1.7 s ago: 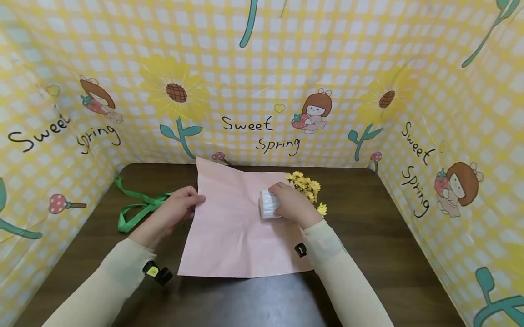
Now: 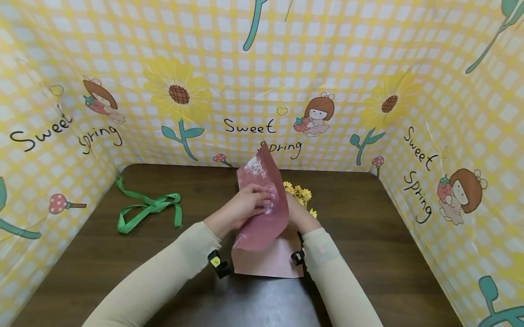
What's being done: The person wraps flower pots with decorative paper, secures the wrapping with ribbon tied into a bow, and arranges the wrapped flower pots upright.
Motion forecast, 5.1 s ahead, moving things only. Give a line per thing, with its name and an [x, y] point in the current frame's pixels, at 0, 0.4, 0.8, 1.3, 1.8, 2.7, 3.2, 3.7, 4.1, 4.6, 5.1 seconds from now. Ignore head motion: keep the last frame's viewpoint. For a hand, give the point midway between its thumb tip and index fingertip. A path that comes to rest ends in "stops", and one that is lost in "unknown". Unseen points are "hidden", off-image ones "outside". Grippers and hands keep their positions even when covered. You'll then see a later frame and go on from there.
pink wrapping paper: [270, 218] [268, 221] [255, 223] [260, 218] [261, 219] [273, 219] [272, 220] [275, 216] [271, 202] [265, 191] [260, 197]
white pot of yellow flowers: hidden [299, 197] [284, 202] [294, 197] [284, 211] [303, 209] [303, 198] [293, 187] [278, 176] [272, 175] [271, 173]
left hand: [258, 193] [255, 196] [249, 201] [253, 205] [247, 208] [246, 206] [247, 208] [252, 209] [251, 209] [248, 207] [209, 190]

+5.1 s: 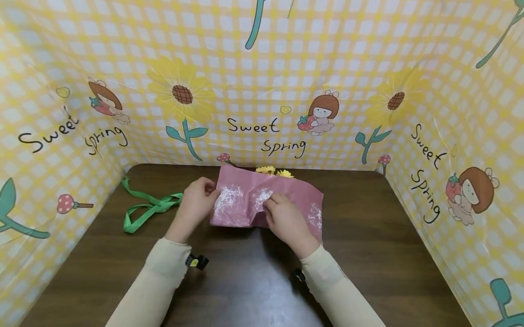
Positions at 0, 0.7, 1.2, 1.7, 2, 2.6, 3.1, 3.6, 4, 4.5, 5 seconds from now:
white pot of yellow flowers: [274, 173] [269, 171] [267, 170] [267, 171] [268, 171] [262, 171] [263, 171] [259, 171] [260, 173] [268, 181] [269, 182]
left hand: [213, 190] [204, 192] [255, 210] [257, 213] [257, 215] [256, 217] [254, 216] [248, 230] [246, 212] [254, 225] [220, 221]
right hand: [257, 207] [256, 208] [258, 207] [305, 214] [312, 211] [290, 184] [253, 207] [251, 210] [252, 208] [260, 218] [254, 215]

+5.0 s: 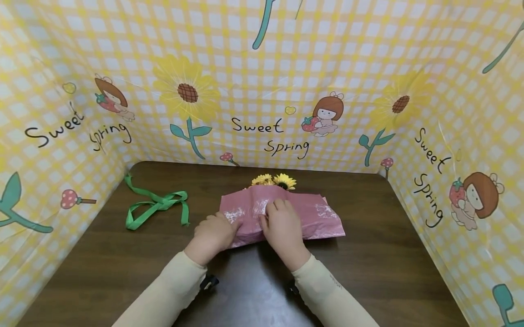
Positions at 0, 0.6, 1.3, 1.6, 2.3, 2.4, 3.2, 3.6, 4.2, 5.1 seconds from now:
left hand: [223, 220] [217, 233] [217, 236] [216, 233] [219, 233] [219, 232] [216, 230] [219, 224] [220, 221] [222, 218]

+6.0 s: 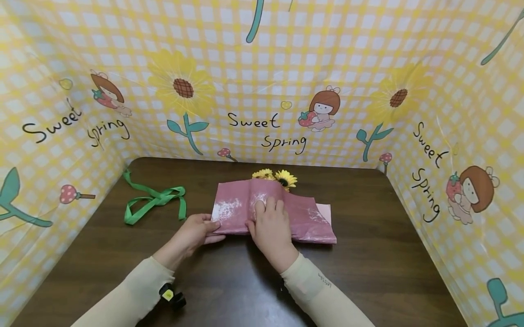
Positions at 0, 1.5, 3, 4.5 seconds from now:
left hand: [213, 219] [225, 213] [239, 210] [214, 222]

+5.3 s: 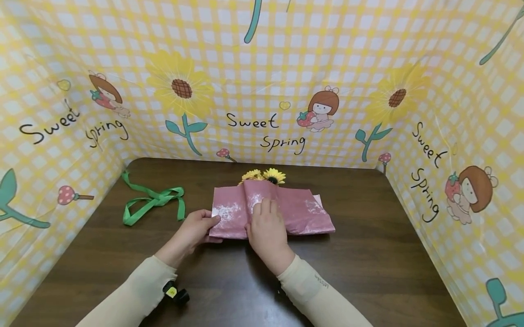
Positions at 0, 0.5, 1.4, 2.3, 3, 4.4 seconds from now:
pink wrapping paper: [266, 195] [266, 195] [277, 197] [289, 197] [292, 196] [286, 192]
left hand: [214, 216] [215, 213] [233, 206] [248, 201] [253, 201] [253, 204]
right hand: [245, 216] [244, 218] [247, 213] [253, 207] [259, 203] [254, 208]

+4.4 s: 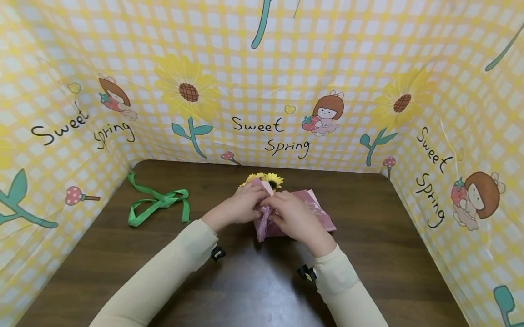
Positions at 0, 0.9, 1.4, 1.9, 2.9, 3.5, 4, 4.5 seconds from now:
pink wrapping paper: [291, 195] [280, 203] [278, 208] [282, 202] [283, 219] stops
white pot of yellow flowers: [262, 179] [262, 180] [262, 180] [254, 183] stops
left hand: [258, 207] [265, 210] [267, 211] [272, 220] [261, 230] [261, 231] [265, 230] [268, 229]
right hand: [258, 211] [277, 229] [273, 202] [274, 197] [303, 212] [306, 216] [307, 213] [307, 209]

